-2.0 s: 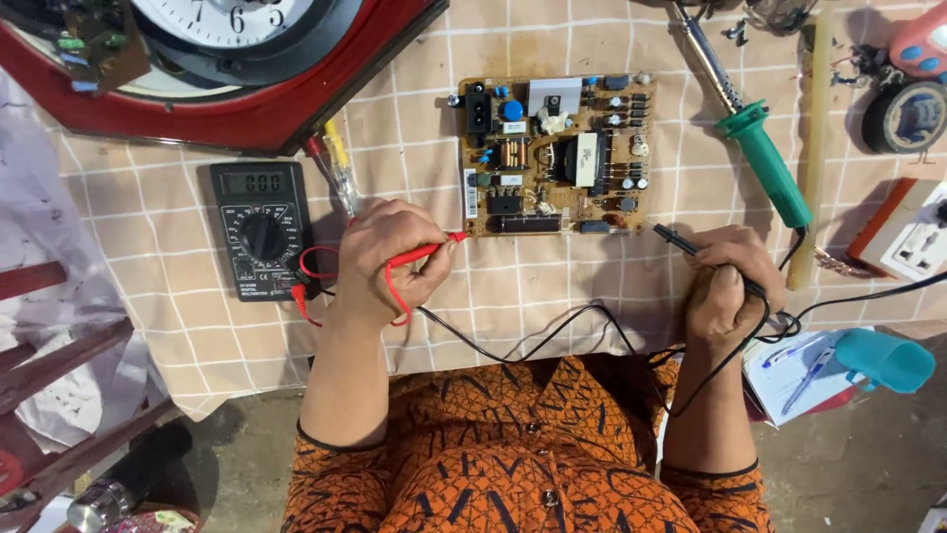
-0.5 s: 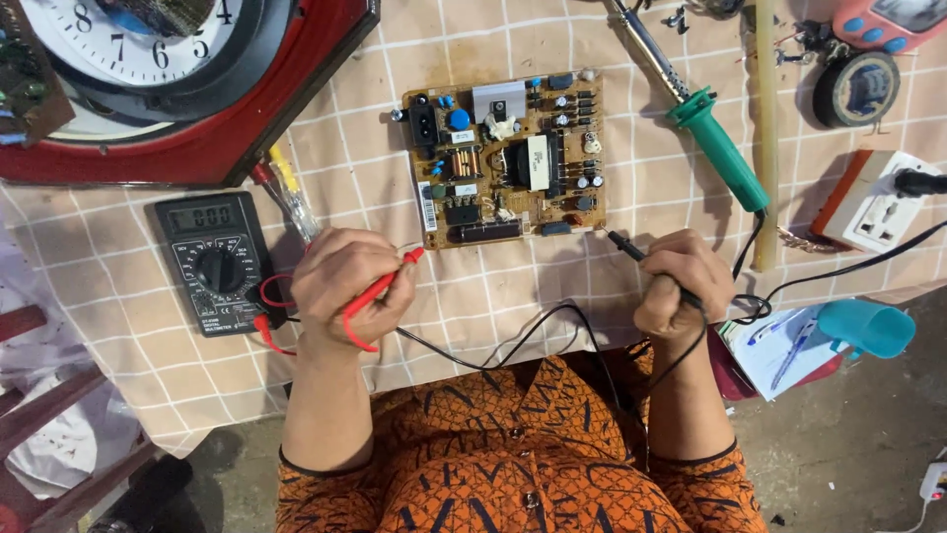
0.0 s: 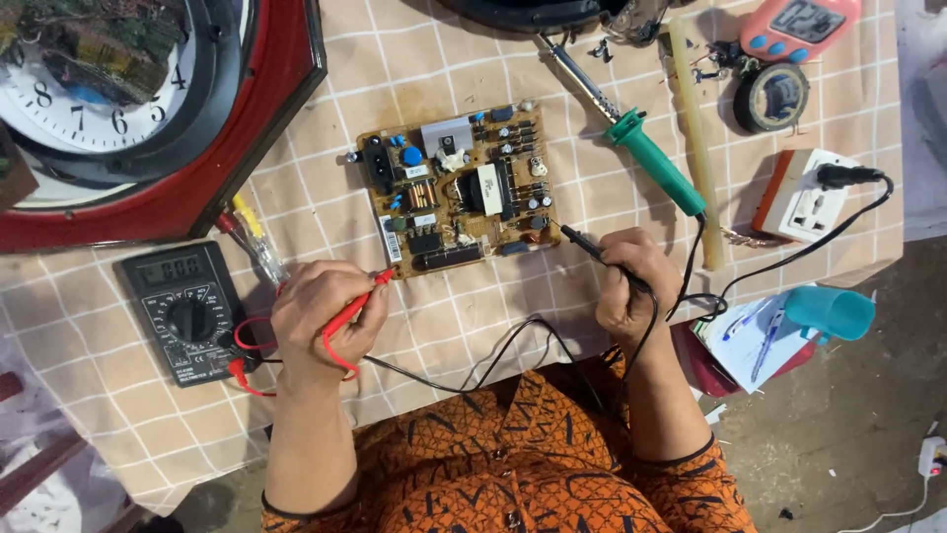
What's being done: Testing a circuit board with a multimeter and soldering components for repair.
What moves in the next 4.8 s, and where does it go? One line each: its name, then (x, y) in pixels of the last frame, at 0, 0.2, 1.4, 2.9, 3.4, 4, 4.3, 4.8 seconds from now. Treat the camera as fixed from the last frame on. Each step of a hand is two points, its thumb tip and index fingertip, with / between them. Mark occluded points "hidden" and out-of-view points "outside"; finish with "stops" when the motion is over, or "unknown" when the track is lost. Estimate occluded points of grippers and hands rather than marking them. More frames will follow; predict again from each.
red multimeter probe: (358, 303) (351, 298) (349, 292) (365, 275) (373, 280) (369, 271) stops
black multimeter probe: (595, 252) (593, 255) (593, 237) (566, 249) (586, 246) stops
left hand: (378, 274)/(372, 292) (378, 276)/(371, 288) (374, 274)/(365, 283) (381, 263)/(377, 266) (396, 268)/(389, 273) (387, 260)/(381, 261) stops
right hand: (615, 264)/(602, 260) (617, 268)/(601, 264) (623, 251)/(609, 245) (573, 274)/(559, 269) (600, 268)/(585, 250) (613, 268)/(590, 241) (614, 267)/(588, 244) (614, 261)/(590, 249)

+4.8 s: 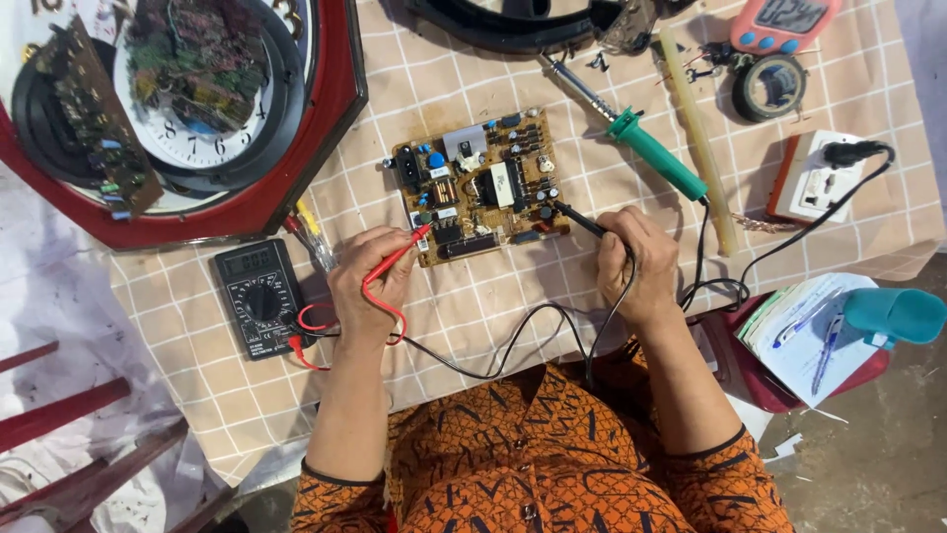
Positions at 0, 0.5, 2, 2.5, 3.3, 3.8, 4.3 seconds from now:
red multimeter probe: (398, 252) (375, 232) (391, 226) stops
black multimeter probe: (587, 224) (600, 226) (604, 209) (587, 184) (581, 203) (594, 201) (594, 191)
left hand: (412, 245)/(408, 241) (401, 230)/(395, 226) (402, 220)/(399, 218) (398, 219)/(395, 217) (400, 218)/(398, 216) stops
right hand: (610, 236)/(594, 231) (649, 229)/(612, 227) (649, 213)/(616, 211) (625, 166)/(602, 186) (609, 217)/(585, 205) (630, 216)/(603, 206) (639, 192)/(614, 198)

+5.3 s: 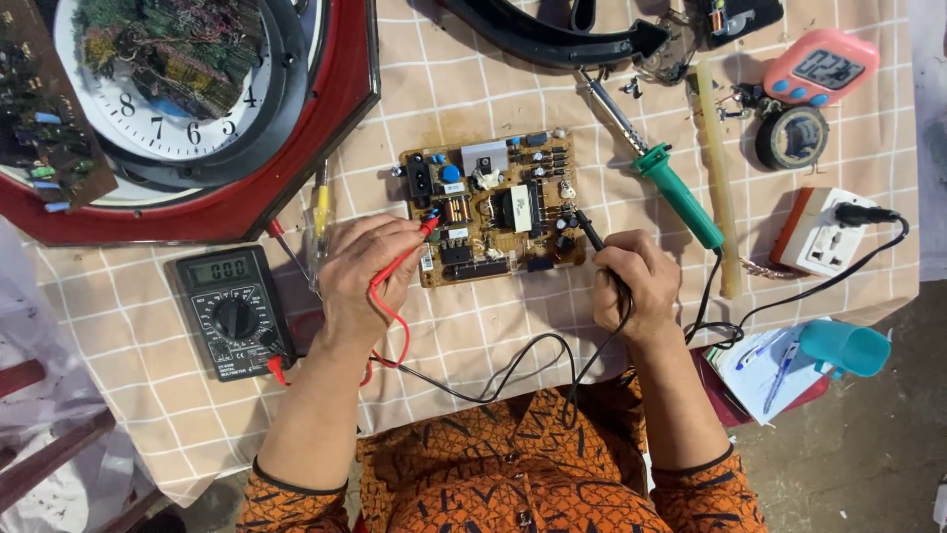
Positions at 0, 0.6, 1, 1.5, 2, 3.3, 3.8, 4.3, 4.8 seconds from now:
red multimeter probe: (405, 250) (397, 242) (406, 240) (400, 231) (400, 238) (374, 226) stops
black multimeter probe: (596, 244) (621, 229) (622, 232) (615, 233) (602, 229) (606, 215) (591, 206) (605, 215) (609, 211)
left hand: (424, 243)/(424, 241) (417, 232)/(414, 230) (424, 232)/(420, 228) (419, 225)/(415, 221) (418, 229)/(418, 229) (392, 214)/(389, 214) stops
right hand: (602, 266)/(592, 263) (647, 258)/(624, 250) (654, 253)/(618, 243) (644, 249)/(613, 241) (636, 253)/(610, 244) (633, 244)/(615, 229) (610, 234)/(594, 219) (631, 235)/(611, 218) (651, 223)/(618, 213)

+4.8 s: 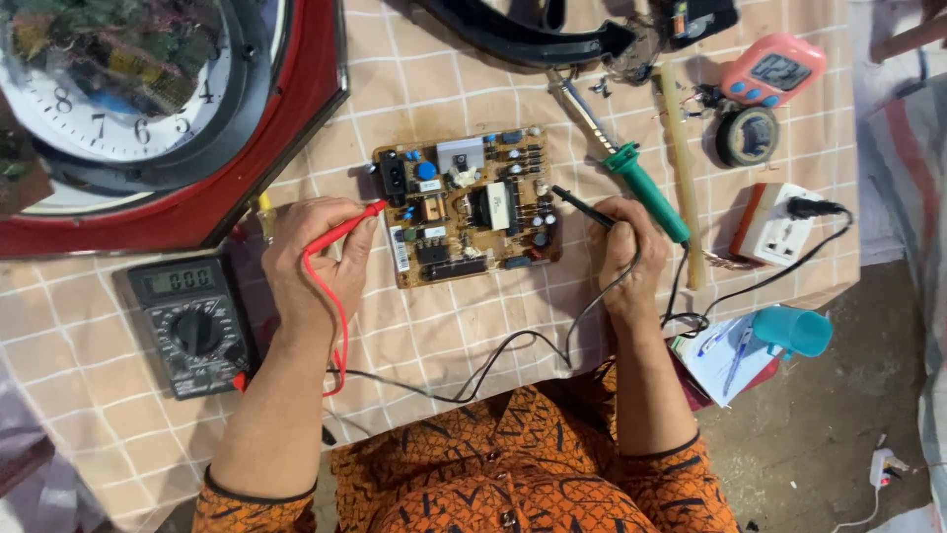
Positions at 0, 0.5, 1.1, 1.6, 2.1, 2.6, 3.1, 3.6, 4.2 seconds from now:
red multimeter probe: (348, 225) (350, 225) (334, 226) (345, 208) (354, 206) (354, 209) (348, 207) (350, 209) (343, 203)
black multimeter probe: (586, 210) (581, 206) (595, 202) (579, 201) (584, 179) (593, 167) (585, 180) stops
left hand: (371, 211)/(361, 216) (374, 210)/(363, 215) (360, 210)/(348, 212) (366, 197)/(357, 193) (370, 205)/(364, 198) (378, 209)/(370, 201) (374, 208)/(363, 188) (370, 196)/(360, 190) (366, 189)/(357, 188)
right hand: (628, 221)/(594, 212) (609, 226)/(589, 210) (626, 226)/(609, 212) (606, 225)/(596, 208) (624, 173)/(612, 166) (624, 167)/(611, 169) (626, 180)/(598, 174) (633, 178)/(603, 177) (621, 176)/(595, 175)

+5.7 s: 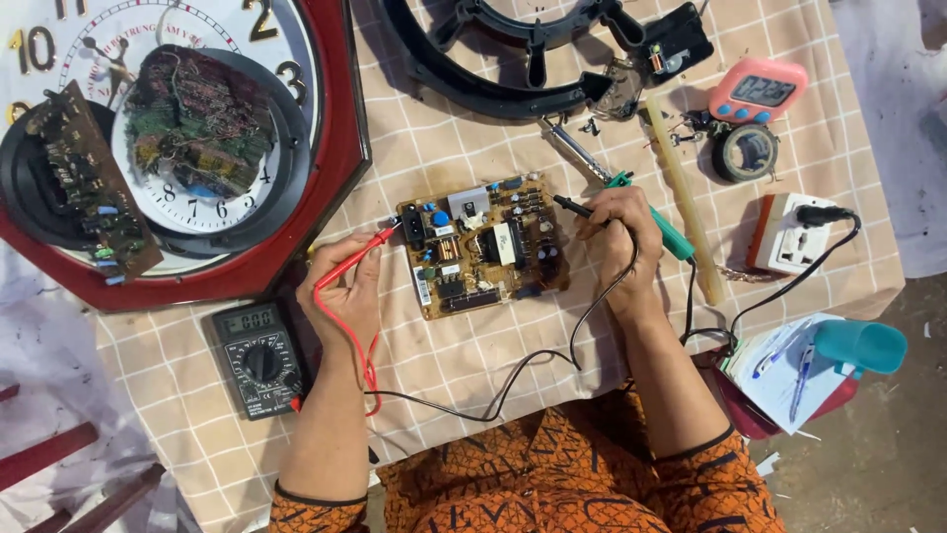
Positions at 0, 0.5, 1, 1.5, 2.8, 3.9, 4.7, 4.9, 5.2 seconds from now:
red multimeter probe: (357, 256) (362, 249) (370, 237) (377, 238) (111, 435) (197, 409) stops
black multimeter probe: (583, 212) (558, 217) (568, 215) (572, 209) (223, 429) hidden hidden hidden hidden
left hand: (376, 244)/(369, 246) (373, 245)/(365, 247) (392, 240)/(384, 235) (400, 228)/(391, 231) (87, 447)/(77, 445) (274, 384)/(246, 368) (260, 373)/(247, 373) (261, 391)/(241, 375) (258, 390)/(246, 374)
right hand: (621, 219)/(594, 224) (588, 226)/(570, 224) (594, 225)/(573, 223) (600, 213)/(578, 206) (231, 414)/(208, 419) (317, 350)/(255, 345) (314, 358)/(277, 346) (323, 348)/(285, 340) (307, 346)/(260, 338)

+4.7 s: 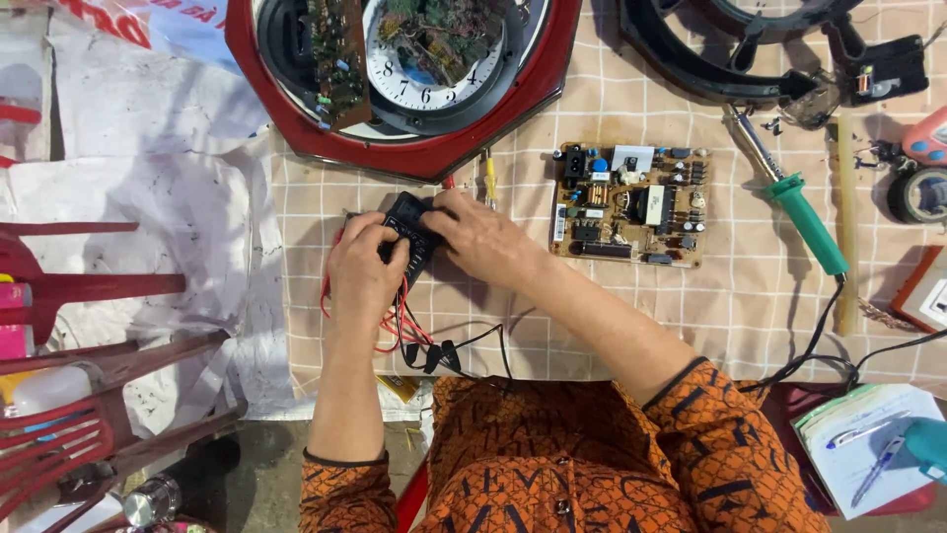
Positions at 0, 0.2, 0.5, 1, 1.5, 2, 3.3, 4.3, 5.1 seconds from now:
green soldering iron: (786, 190) (786, 190) (786, 190) (786, 190) (778, 196) (774, 222) (841, 229) (794, 219) (808, 223)
left hand: (405, 244)/(394, 239) (402, 258)/(393, 237) (401, 255)/(397, 238) (409, 254)/(399, 227) (599, 255)/(598, 233) (662, 197)/(650, 150) (604, 231)/(596, 138) (616, 228)/(600, 144) (614, 219)/(597, 140)
right hand: (449, 249)/(430, 224) (463, 242)/(438, 222) (451, 235)/(420, 212) (470, 258)/(451, 221) (800, 233)/(829, 191) (834, 260)/(826, 229) (931, 226)/(899, 221) (824, 205)/(816, 192) (842, 204)/(824, 198)

